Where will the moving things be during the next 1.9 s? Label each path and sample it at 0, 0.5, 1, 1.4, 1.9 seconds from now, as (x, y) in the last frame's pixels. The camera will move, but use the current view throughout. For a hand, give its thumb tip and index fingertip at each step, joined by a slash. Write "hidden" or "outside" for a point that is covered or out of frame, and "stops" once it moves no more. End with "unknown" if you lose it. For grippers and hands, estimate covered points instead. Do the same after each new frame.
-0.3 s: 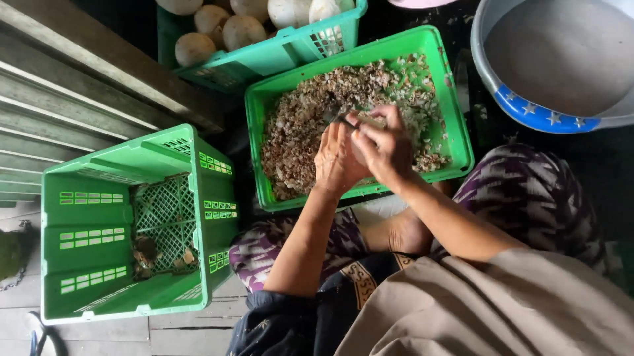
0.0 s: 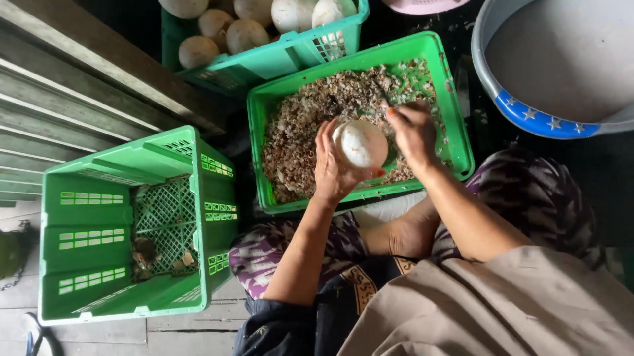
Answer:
small dark peeling knife: (386, 104) (336, 162) (382, 109) (380, 108) (370, 127)
left hand: (384, 169)/(343, 119) (380, 163)/(355, 117) (382, 174)/(367, 119) (388, 168)/(360, 112) (387, 162)/(349, 118)
right hand: (385, 115)/(385, 122) (358, 153)/(361, 153) (379, 112)/(384, 121) (374, 119)/(375, 122) (373, 131)/(374, 134)

